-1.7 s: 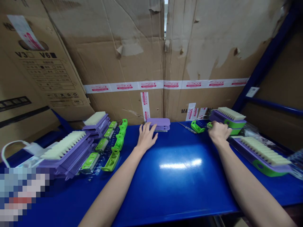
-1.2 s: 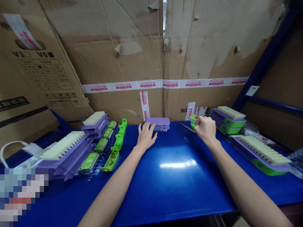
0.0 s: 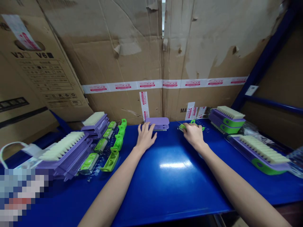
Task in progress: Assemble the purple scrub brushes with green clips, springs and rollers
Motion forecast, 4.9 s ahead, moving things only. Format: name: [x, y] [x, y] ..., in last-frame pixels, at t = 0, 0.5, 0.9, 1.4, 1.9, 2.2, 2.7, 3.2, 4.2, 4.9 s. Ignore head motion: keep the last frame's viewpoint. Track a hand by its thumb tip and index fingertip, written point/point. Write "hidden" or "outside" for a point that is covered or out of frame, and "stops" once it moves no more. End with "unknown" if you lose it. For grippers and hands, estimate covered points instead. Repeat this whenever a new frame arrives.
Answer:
purple scrub brush: [157, 123] [157, 123] [157, 123] [157, 123] [157, 123] [157, 123] [156, 124] [156, 126] [158, 128] [158, 130]
green U-shaped clip: [195, 124] [195, 124] [195, 124] [196, 126] [198, 119] [190, 118] [172, 134] [172, 132] [168, 134] [167, 137]
left hand: [155, 132]/[154, 125] [156, 132]/[155, 124] [155, 132]/[155, 124] [155, 132]/[154, 124] [155, 132]/[154, 124] [155, 132]/[154, 124] [155, 132]/[153, 127] [156, 132]/[155, 126] [160, 136]/[158, 131] [165, 139]/[158, 122]
right hand: [185, 129]/[184, 127] [185, 128]/[184, 126] [186, 127]/[186, 125] [198, 128]/[200, 123] [198, 122]/[203, 115] [193, 116]/[203, 107] [172, 128]/[171, 125] [172, 126]/[171, 125] [172, 123]/[169, 123] [170, 125]/[165, 124]

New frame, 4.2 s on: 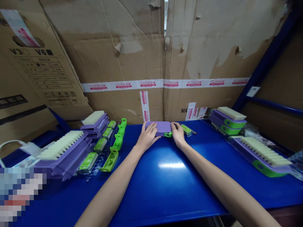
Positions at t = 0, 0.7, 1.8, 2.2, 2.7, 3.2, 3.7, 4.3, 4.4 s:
purple scrub brush: [158, 128] [158, 130] [154, 131] [154, 132] [157, 128] [151, 125] [155, 124] stops
green U-shaped clip: [169, 134] [167, 138] [165, 126] [165, 128] [164, 134] [159, 129] [153, 126] [146, 123] [145, 123]
left hand: [161, 136]/[158, 131] [165, 139]/[158, 122] [160, 137]/[160, 123] [161, 138]/[161, 126] [162, 134]/[159, 126] [157, 129]/[151, 124] [161, 133]/[158, 126] stops
right hand: [172, 123]/[170, 123] [171, 125]/[166, 124] [167, 128]/[166, 122] [165, 129]/[166, 122] [168, 127]/[167, 121] [182, 124]/[182, 121] [183, 127]/[183, 124] [187, 126]/[182, 122] [186, 125]/[182, 120]

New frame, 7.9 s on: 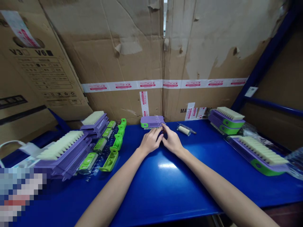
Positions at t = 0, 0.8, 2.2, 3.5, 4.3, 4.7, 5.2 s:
small flat green plate: hidden [165, 137] [162, 140] [158, 134] [161, 132] stops
metal coil spring: [161, 122] [173, 128] [171, 133] [170, 130] [173, 131] stops
left hand: [161, 134]/[163, 128] [164, 140]/[166, 138] [160, 132]/[160, 138] [159, 134]/[162, 130] [162, 135]/[161, 126] stops
right hand: [163, 136]/[160, 124] [167, 128]/[168, 127] [161, 133]/[165, 131] [163, 131]/[168, 129] [163, 133]/[165, 131] stops

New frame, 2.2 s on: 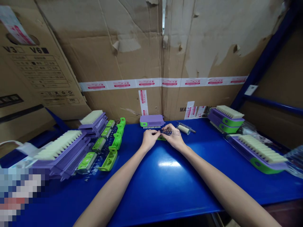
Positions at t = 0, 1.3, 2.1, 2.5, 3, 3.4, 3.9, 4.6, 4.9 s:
small flat green plate: [161, 139] [157, 133] [160, 131] [160, 131] [160, 131] [159, 132] [159, 133] stops
left hand: [159, 131]/[160, 137] [158, 134]/[161, 129] [162, 134]/[160, 125] [162, 132]/[159, 127] [162, 133]/[159, 127] [162, 132]/[159, 128] stops

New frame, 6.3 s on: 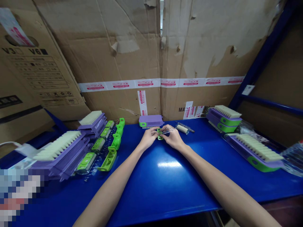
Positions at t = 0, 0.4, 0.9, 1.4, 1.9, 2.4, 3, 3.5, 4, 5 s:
metal coil spring: [169, 131] [165, 130] [163, 133] [166, 126] [168, 130] [163, 134] [170, 133] [168, 133] [170, 130] [172, 121]
left hand: [160, 134]/[161, 128] [161, 136]/[162, 128] [161, 136]/[163, 128] [162, 141]/[162, 127] [162, 137]/[162, 128] [162, 136]/[163, 129] [163, 143]/[162, 129] [163, 140]/[161, 128] [160, 136]/[160, 125] [162, 135]/[154, 130]
right hand: [161, 134]/[161, 132] [161, 133]/[162, 131] [161, 133]/[162, 130] [161, 135]/[162, 129] [161, 135]/[161, 129] [161, 134]/[160, 129] [161, 137]/[163, 129] [161, 135]/[159, 132] [159, 131]/[162, 129] [178, 122]/[179, 122]

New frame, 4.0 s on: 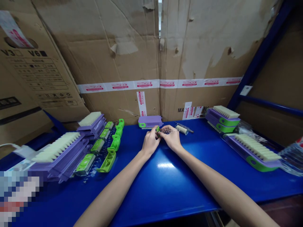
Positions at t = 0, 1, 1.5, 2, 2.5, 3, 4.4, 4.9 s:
purple scrub brush: [150, 122] [150, 122] [150, 122] [150, 122] [150, 125] [152, 127] [154, 128] [154, 129]
small flat green plate: [158, 131] [154, 132] [164, 128] [187, 119] [182, 120] [187, 120] [168, 121] [167, 125]
metal coil spring: [169, 131] [171, 122] [171, 122] [171, 122] [171, 122] [171, 122] hidden hidden
left hand: [159, 137]/[159, 126] [161, 135]/[153, 131] [158, 133]/[159, 133] [151, 132]/[148, 121] [149, 130]/[149, 126] [156, 134]/[150, 131] [154, 135]/[151, 122] [153, 135]/[151, 122]
right hand: [158, 132]/[161, 130] [178, 122]/[178, 123] [159, 129]/[160, 122] [184, 119]/[184, 115] [180, 120]/[178, 117] [185, 120]/[183, 117] [166, 124]/[168, 117] [166, 127]/[166, 123]

